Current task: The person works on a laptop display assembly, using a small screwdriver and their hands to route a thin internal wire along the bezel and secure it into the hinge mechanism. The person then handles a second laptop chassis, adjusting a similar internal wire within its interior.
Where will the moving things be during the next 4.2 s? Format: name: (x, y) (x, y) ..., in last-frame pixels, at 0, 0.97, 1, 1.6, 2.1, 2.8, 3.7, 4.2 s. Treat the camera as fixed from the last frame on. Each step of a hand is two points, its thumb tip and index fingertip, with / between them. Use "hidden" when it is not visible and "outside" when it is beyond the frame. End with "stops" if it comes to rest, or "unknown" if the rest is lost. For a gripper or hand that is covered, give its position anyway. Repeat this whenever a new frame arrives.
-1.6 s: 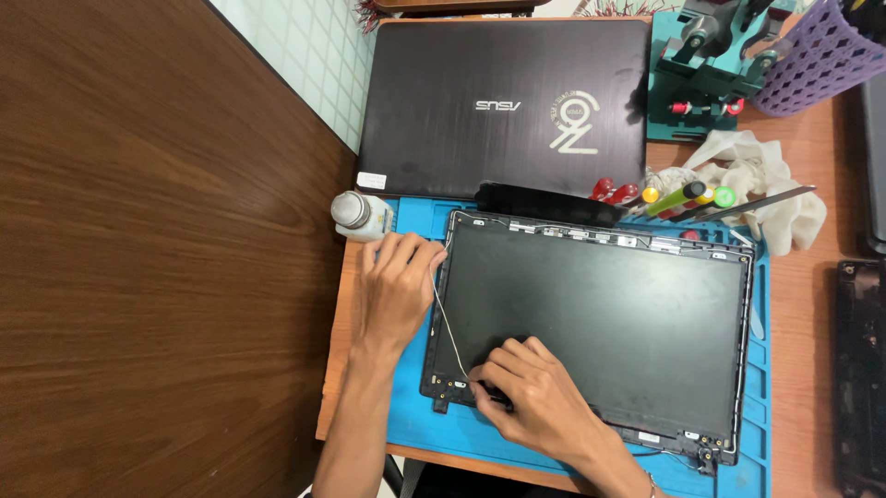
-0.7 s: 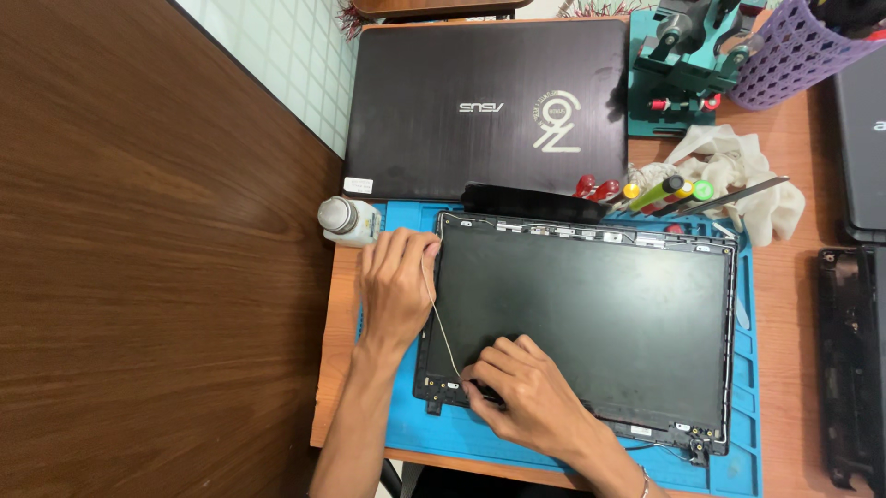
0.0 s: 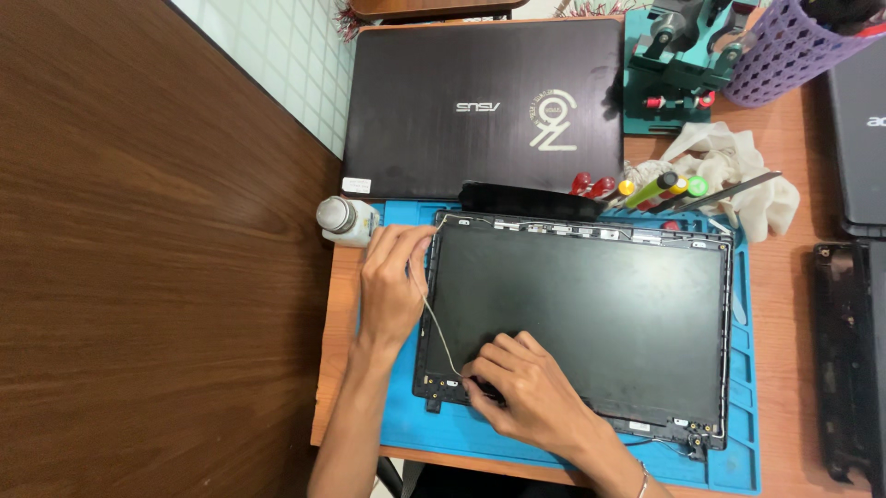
black smartphone: (530, 202) (530, 202) (530, 202) (530, 202) (530, 196) (552, 193) (579, 198) (566, 200)
thin silver display cable: (429, 310) (453, 269) (454, 271) (418, 261) (430, 359) stops
left hand: (426, 239)/(431, 229) (439, 278)/(449, 269) (441, 282)/(451, 272) (404, 238)/(424, 214) (474, 194)/(447, 175) (494, 182)/(480, 176) (523, 186)/(522, 176) (493, 206)/(481, 200)
right hand: (470, 387)/(471, 377) (461, 389)/(469, 366) (461, 389)/(469, 364) (560, 322)/(562, 294) (595, 300)/(598, 275) (611, 265)/(619, 212) (656, 244)/(670, 205) (660, 241)/(668, 211)

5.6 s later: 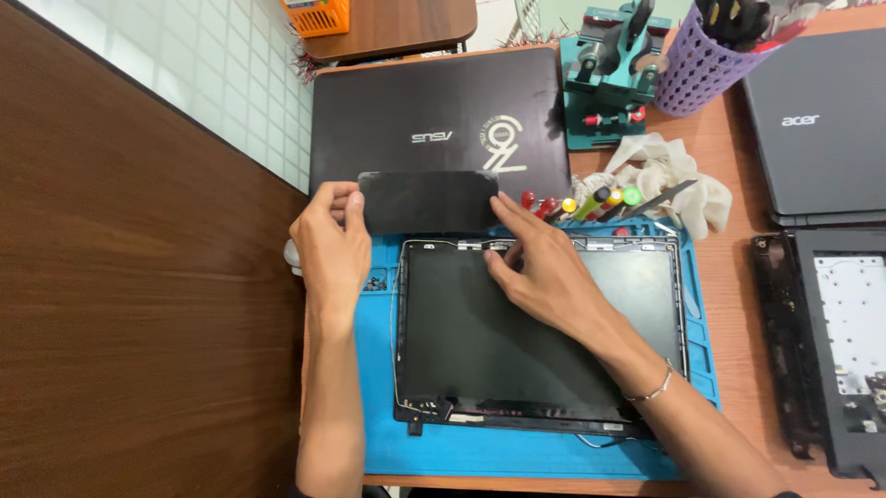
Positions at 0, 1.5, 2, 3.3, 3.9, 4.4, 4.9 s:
left hand: (355, 191)/(357, 190) (432, 246)/(433, 238) (450, 251)/(446, 247) (464, 240)/(465, 240) (477, 258)/(476, 252) (537, 290)/(538, 281) (593, 407)/(592, 391)
right hand: (491, 257)/(495, 200) (544, 284)/(540, 255) (552, 281)/(551, 253) (561, 284)/(561, 254) (626, 278)/(620, 252) (642, 284)/(635, 257) (651, 338)/(646, 300)

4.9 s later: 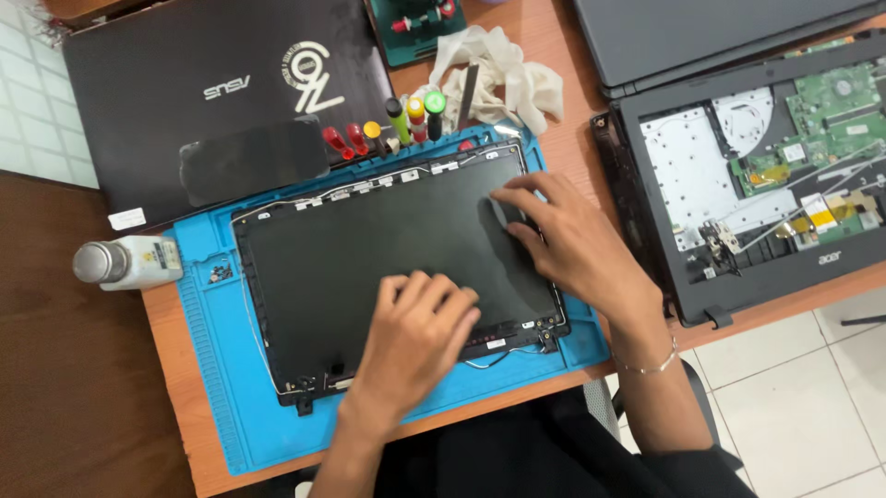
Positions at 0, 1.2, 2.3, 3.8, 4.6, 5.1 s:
thin white antenna wire: (504, 354) (539, 340) (547, 340) (537, 328) (436, 347) (430, 300)
left hand: (476, 314)/(471, 300) (532, 359)/(527, 353) (550, 337)/(543, 334) (537, 323)/(532, 321) (553, 340)/(538, 342) (550, 329)/(541, 326)
right hand: (513, 230)/(498, 193) (563, 342)/(560, 330) (565, 342)/(561, 331) (575, 344)/(568, 329) (575, 334)/(572, 324) (575, 336)/(572, 325)

